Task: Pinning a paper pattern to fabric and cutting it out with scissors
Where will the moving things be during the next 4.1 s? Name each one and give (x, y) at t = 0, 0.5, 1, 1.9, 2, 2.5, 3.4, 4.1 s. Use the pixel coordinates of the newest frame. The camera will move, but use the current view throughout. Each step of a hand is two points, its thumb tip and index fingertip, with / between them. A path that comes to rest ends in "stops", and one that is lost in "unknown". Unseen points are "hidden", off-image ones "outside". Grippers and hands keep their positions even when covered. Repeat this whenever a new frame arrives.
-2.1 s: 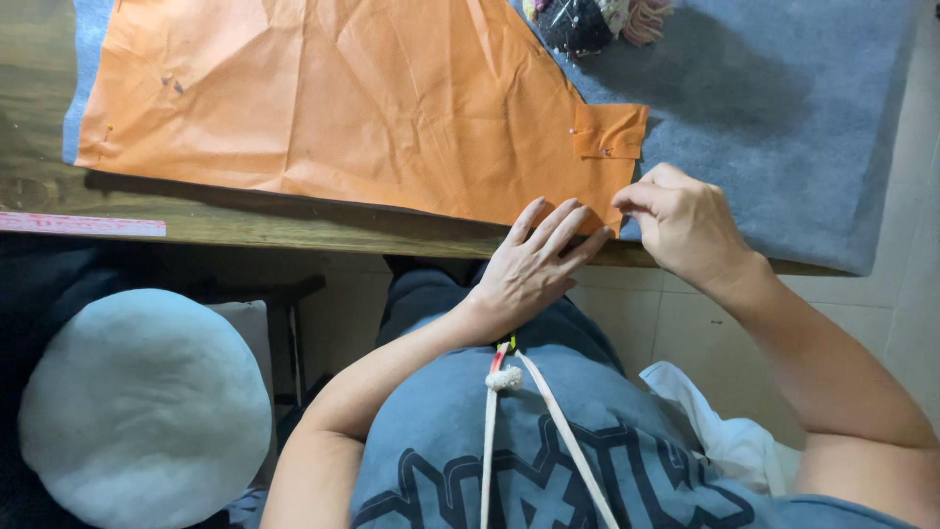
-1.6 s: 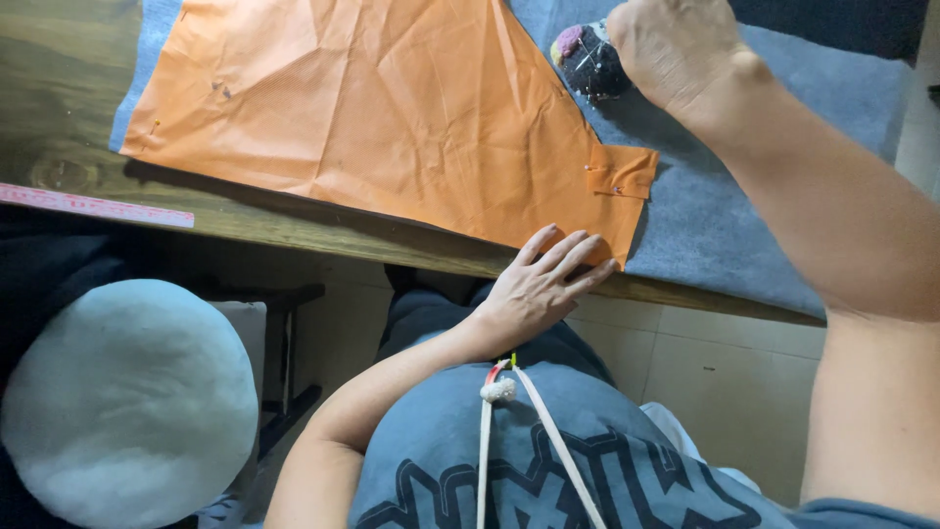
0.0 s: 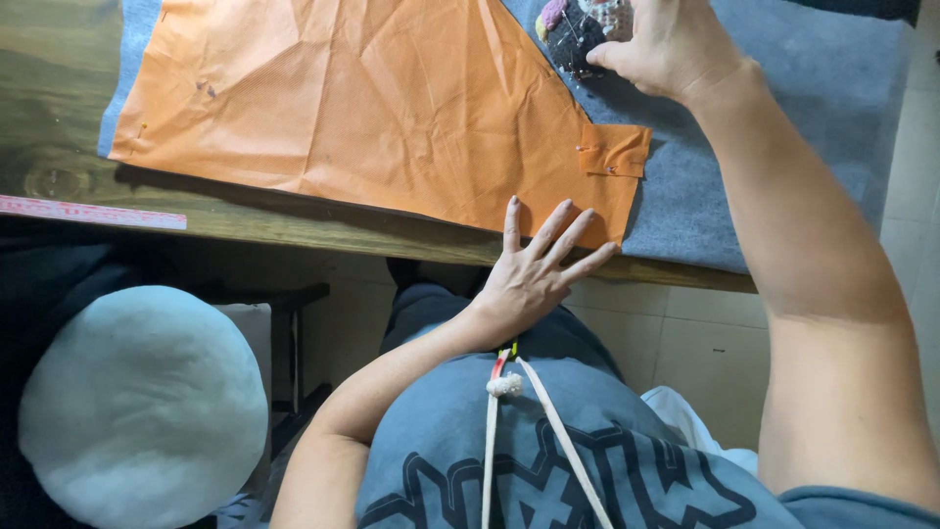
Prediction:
left hand: (569, 271)/(617, 245) (560, 270)/(615, 246) (556, 295)/(599, 240) (562, 290)/(600, 246) (562, 289)/(601, 247) (565, 294)/(595, 247) (580, 288)/(588, 235) (575, 283)/(594, 228)
right hand: (589, 58)/(606, 12) (581, 45)/(623, 48) (643, 60)/(663, 66) (621, 233)/(634, 240) (622, 237)/(636, 243) (621, 244)/(620, 241) (605, 244)/(609, 243) (619, 251)/(624, 239)

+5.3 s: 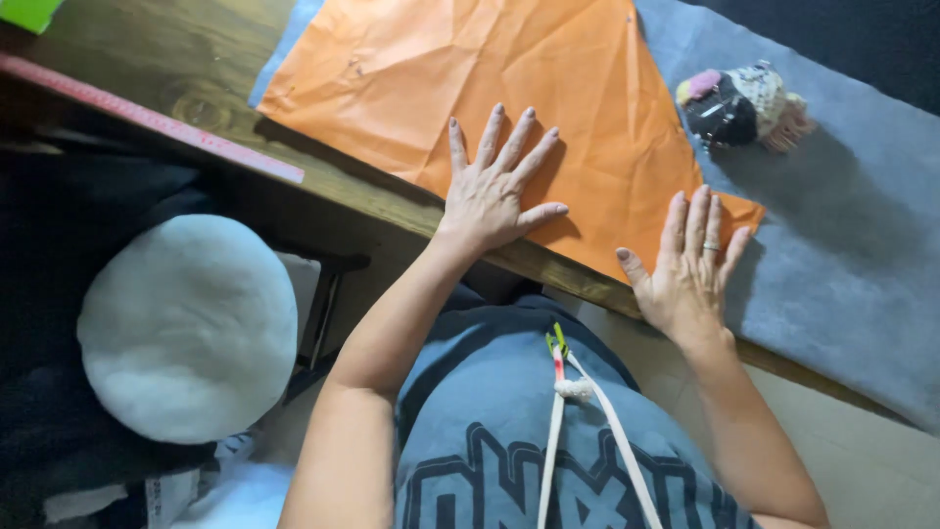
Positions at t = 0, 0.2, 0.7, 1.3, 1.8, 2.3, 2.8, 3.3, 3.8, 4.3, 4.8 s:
sewing pin: (295, 92) (295, 92) (295, 92) hidden hidden (328, 40) (304, 74) (302, 79) (300, 83) (306, 82) (276, 76)
left hand: (566, 210)/(555, 134) (489, 163)/(461, 91) (423, 143)/(388, 78) (399, 152)/(374, 103) (389, 155)/(375, 100) (337, 119)/(326, 81) (322, 106)/(286, 102) (292, 100)/(288, 98) (297, 100)/(301, 101) (300, 105)/(307, 94) (278, 94)/(290, 98)
right hand: (618, 254)/(680, 199) (622, 255)/(686, 197) (611, 255)/(660, 180) (340, 97)/(334, 86) (312, 72)/(306, 69) (345, 51)/(346, 43) (323, 76)/(315, 70) (312, 78)/(305, 69) (302, 78)/(309, 71) (305, 77)/(309, 70) (271, 72)/(259, 60)

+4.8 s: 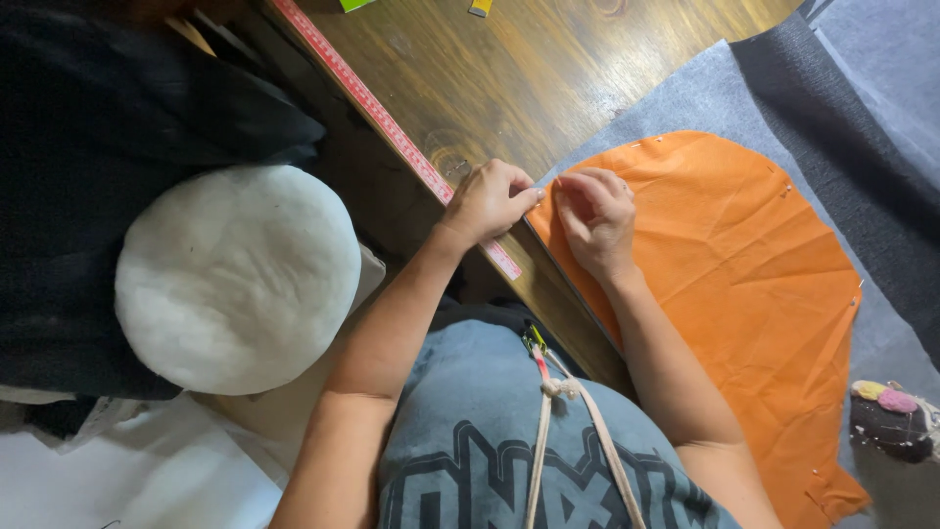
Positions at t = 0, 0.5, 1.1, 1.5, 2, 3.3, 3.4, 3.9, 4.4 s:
sewing pin: (658, 140) (658, 140) (656, 142) (655, 143) (654, 144) (677, 139) stops
left hand: (534, 194)/(536, 196) (530, 195)/(520, 174) (640, 257)/(659, 187) (642, 258)/(661, 187) (630, 269)/(673, 224) (645, 173)/(648, 131) (631, 164)/(623, 98) (644, 153)/(637, 134) (645, 147)/(646, 137)
right hand: (559, 190)/(560, 180) (569, 208)/(572, 173) (648, 203)/(697, 166) (660, 189)/(668, 157) (651, 149)/(660, 139) (674, 137)/(684, 139) stops

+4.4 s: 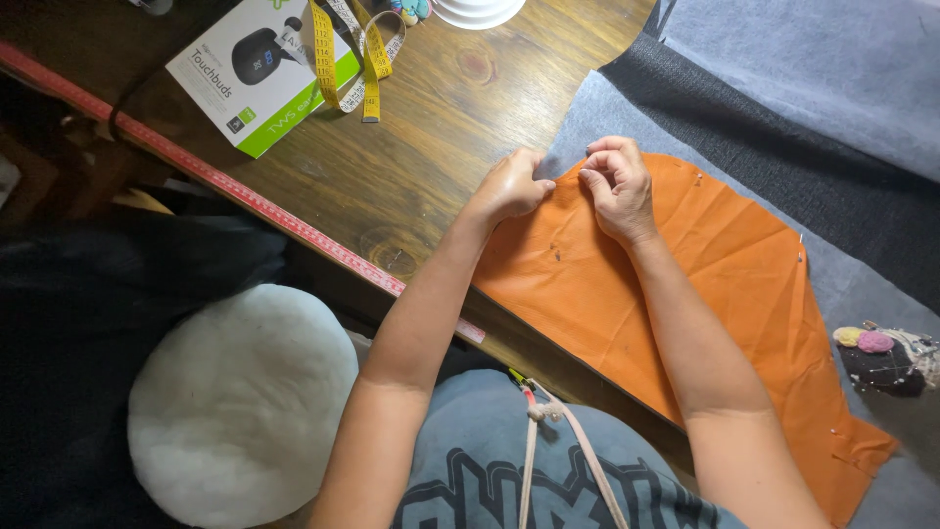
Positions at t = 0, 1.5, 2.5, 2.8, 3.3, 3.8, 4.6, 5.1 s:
metal scissors: hidden hidden hidden outside outside (938, 85) (856, 142) (839, 350)
grey and black fabric: (849, 217) (849, 217) (864, 240) (873, 236) outside stops
left hand: (558, 186)/(557, 175) (549, 159)/(524, 171) (659, 264)/(663, 198) (663, 264)/(653, 212) (663, 271)/(658, 213) (668, 264)/(666, 204) stops
right hand: (584, 167)/(588, 172) outside (926, 118)/outside outside/(939, 206) (939, 97)/outside (930, 123)/outside (865, 118)/(863, 117) outside

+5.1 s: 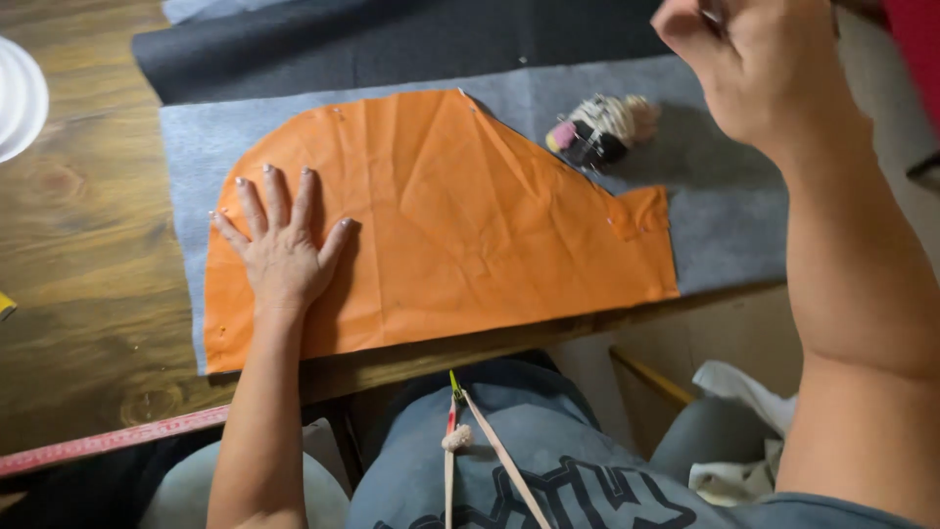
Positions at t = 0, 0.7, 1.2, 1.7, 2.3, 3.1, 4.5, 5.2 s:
metal scissors: (533, 173) (697, 391) (709, 369) (691, 345) (693, 345) (693, 339) (699, 324) (700, 320)
left hand: (350, 225)/(309, 173) (645, 348)/(661, 280) (652, 345)/(678, 282) (647, 350)/(681, 286) (640, 349)/(678, 285) (640, 349)/(680, 289) (640, 349)/(675, 281) (640, 348)/(670, 278)
right hand: (708, 49)/(729, 100) (699, 441)/(690, 399) (701, 404)/(688, 380) (666, 371)/(662, 361) (666, 368)/(666, 366) (669, 364)/(668, 362) (680, 348)/(671, 338) (674, 341)/(674, 339)

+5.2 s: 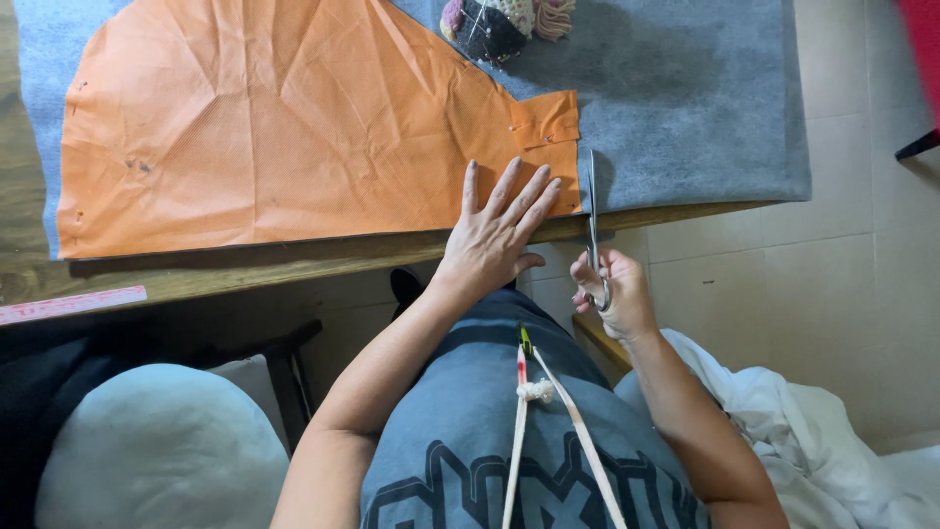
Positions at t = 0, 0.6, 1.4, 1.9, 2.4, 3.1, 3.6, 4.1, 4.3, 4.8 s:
metal scissors: (595, 235) (596, 216) (595, 188) (596, 173) (591, 166) (595, 141) (594, 146) (596, 131) (594, 133) (623, 129)
left hand: (538, 268)/(560, 184) (552, 256)/(553, 170) (552, 217)/(569, 147) (554, 217)/(569, 148) (578, 208)/(575, 139) (571, 165)/(570, 104) (571, 170)/(570, 108) stops
right hand: (572, 262)/(579, 264) (578, 242)/(582, 248) (574, 209)/(583, 225) (578, 186)/(579, 211) (570, 189)/(579, 213) (575, 156)/(581, 183) (568, 164)/(586, 189) (579, 149)/(590, 176) (577, 153)/(591, 179) (624, 139)/(630, 178)

